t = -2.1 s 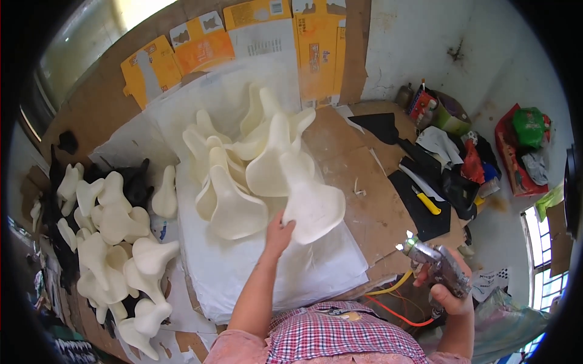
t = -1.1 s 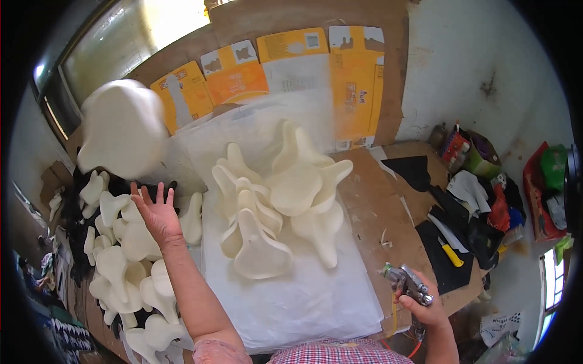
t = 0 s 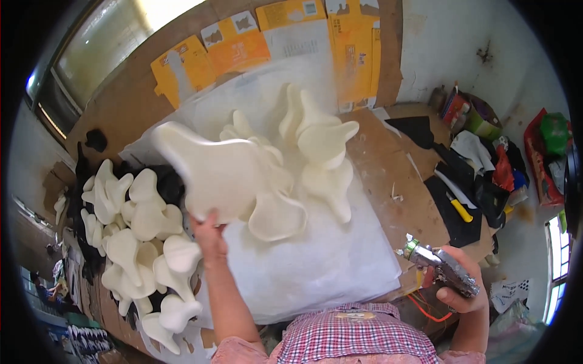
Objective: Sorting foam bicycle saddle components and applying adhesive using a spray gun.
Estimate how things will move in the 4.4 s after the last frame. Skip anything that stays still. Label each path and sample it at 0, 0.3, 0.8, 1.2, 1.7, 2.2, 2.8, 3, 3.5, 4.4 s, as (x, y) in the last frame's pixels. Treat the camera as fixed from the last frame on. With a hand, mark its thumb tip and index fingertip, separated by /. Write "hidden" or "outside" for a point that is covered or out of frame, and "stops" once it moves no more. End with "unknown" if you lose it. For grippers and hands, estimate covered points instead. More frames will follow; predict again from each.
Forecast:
metal spray gun: (444, 268) (398, 291) (397, 279) (394, 254) (379, 245) (367, 228) (362, 226) (360, 211) (345, 186) (341, 159)
cream foam saddle: (219, 177) (193, 223) hidden hidden hidden hidden hidden hidden hidden hidden
cream foam saddle: (276, 214) (276, 214) (252, 233) (79, 143) hidden hidden hidden hidden hidden hidden
cream foam saddle: hidden hidden (243, 189) (243, 189) (220, 189) hidden hidden hidden hidden hidden
cream foam saddle: hidden hidden hidden hidden (272, 170) (270, 183) (75, 214) hidden hidden hidden
cream foam saddle: hidden hidden hidden hidden (206, 149) (206, 149) (206, 149) (245, 166) (190, 176) hidden
cream foam saddle: hidden hidden hidden hidden hidden hidden (208, 133) (208, 133) (208, 133) (227, 138)
left hand: (217, 212)/(199, 200) (194, 251)/(188, 235) (237, 223)/(232, 208) (228, 207)/(215, 192) (224, 216)/(214, 207) (248, 197)/(245, 185) (158, 199)/(159, 193) (252, 190)/(239, 181) (198, 215)/(195, 210) (251, 179)/(233, 168)
right hand: (437, 294)/(438, 252) (395, 309)/(396, 276) (392, 300)/(395, 256) (388, 277)/(391, 236) (373, 266)/(375, 231) (357, 249)/(360, 219) (356, 246)/(357, 215) (353, 232)/(354, 199) (338, 211)/(338, 176) (334, 175)/(340, 149)

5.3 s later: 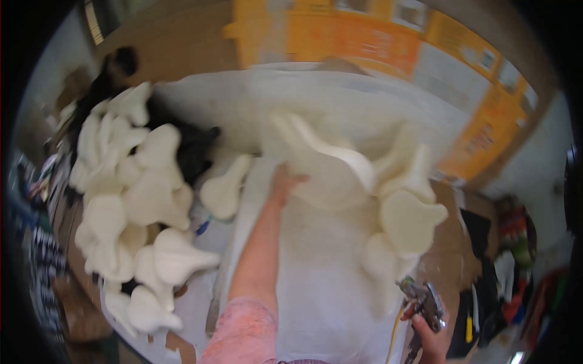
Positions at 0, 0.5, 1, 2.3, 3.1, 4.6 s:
metal spray gun: (424, 302) (404, 311) outside hidden (486, 352) (508, 325)
cream foam saddle: (328, 171) (74, 93) hidden hidden hidden hidden
cream foam saddle: (410, 221) (410, 221) (410, 221) (364, 207) hidden hidden
cream foam saddle: (384, 264) (384, 264) (384, 264) (384, 264) (412, 272) hidden
cream foam saddle: hidden hidden (425, 189) (425, 189) (425, 189) (422, 214)
left hand: (302, 178)/(292, 165) (96, 141)/(79, 153) (352, 207)/(347, 197) (331, 239)/(321, 221) (380, 272)/(380, 254) (396, 202)/(399, 181)
right hand: (416, 318)/(422, 289) (393, 328)/(398, 305) outside/(505, 352) unknown

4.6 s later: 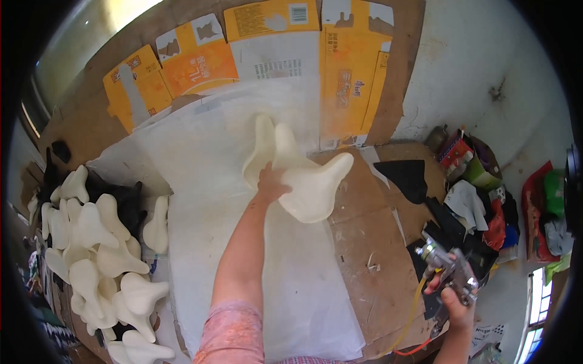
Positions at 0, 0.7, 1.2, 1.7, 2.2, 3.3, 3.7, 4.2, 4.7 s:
metal spray gun: (451, 268) (401, 258) (390, 267) (343, 266) (344, 265) hidden hidden hidden hidden
cream foam saddle: (313, 188) (212, 199) hidden hidden hidden hidden hidden hidden hidden
cream foam saddle: (260, 153) (260, 153) (305, 181) (124, 302) outside hidden hidden hidden hidden
left hand: (282, 188)/(280, 168) (198, 225)/(191, 206) (291, 177)/(290, 158) (142, 321)/(135, 319) outside outside unknown
right hand: (446, 292)/(449, 256) (388, 271)/(391, 242) (371, 278)/(375, 257) (319, 295)/(320, 277) (336, 298)/(330, 277) outside outside outside outside

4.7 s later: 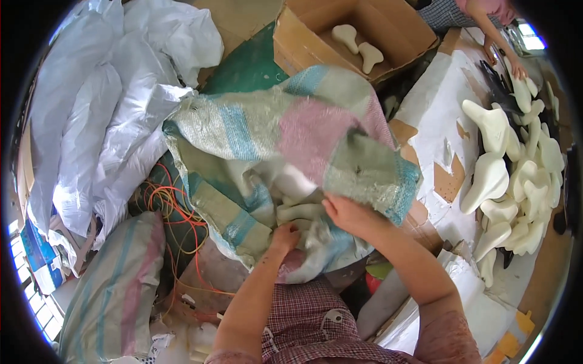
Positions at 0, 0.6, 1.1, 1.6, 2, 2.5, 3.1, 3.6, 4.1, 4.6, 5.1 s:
striped woven sack: (291, 173) (287, 171) (269, 175) stops
stack of foam saddles: hidden (285, 219) (286, 231) (297, 230) (285, 220) (245, 229) (225, 245) hidden outside (452, 357) (448, 355)
left hand: (302, 230)/(299, 230) (238, 263)/(242, 263) (279, 258)/(267, 259) (300, 252)/(276, 253) (275, 246)/(260, 244) (207, 258)/(196, 251) (128, 298)/(114, 269) unknown
right hand: (330, 201)/(332, 190) (323, 201)/(324, 194) (296, 201)/(296, 193) (296, 197)/(295, 190) (303, 197)/(300, 191) (280, 237)/(274, 225) (300, 294)/(287, 279) outside outside (423, 358)/(434, 361) (431, 331)/(443, 327)

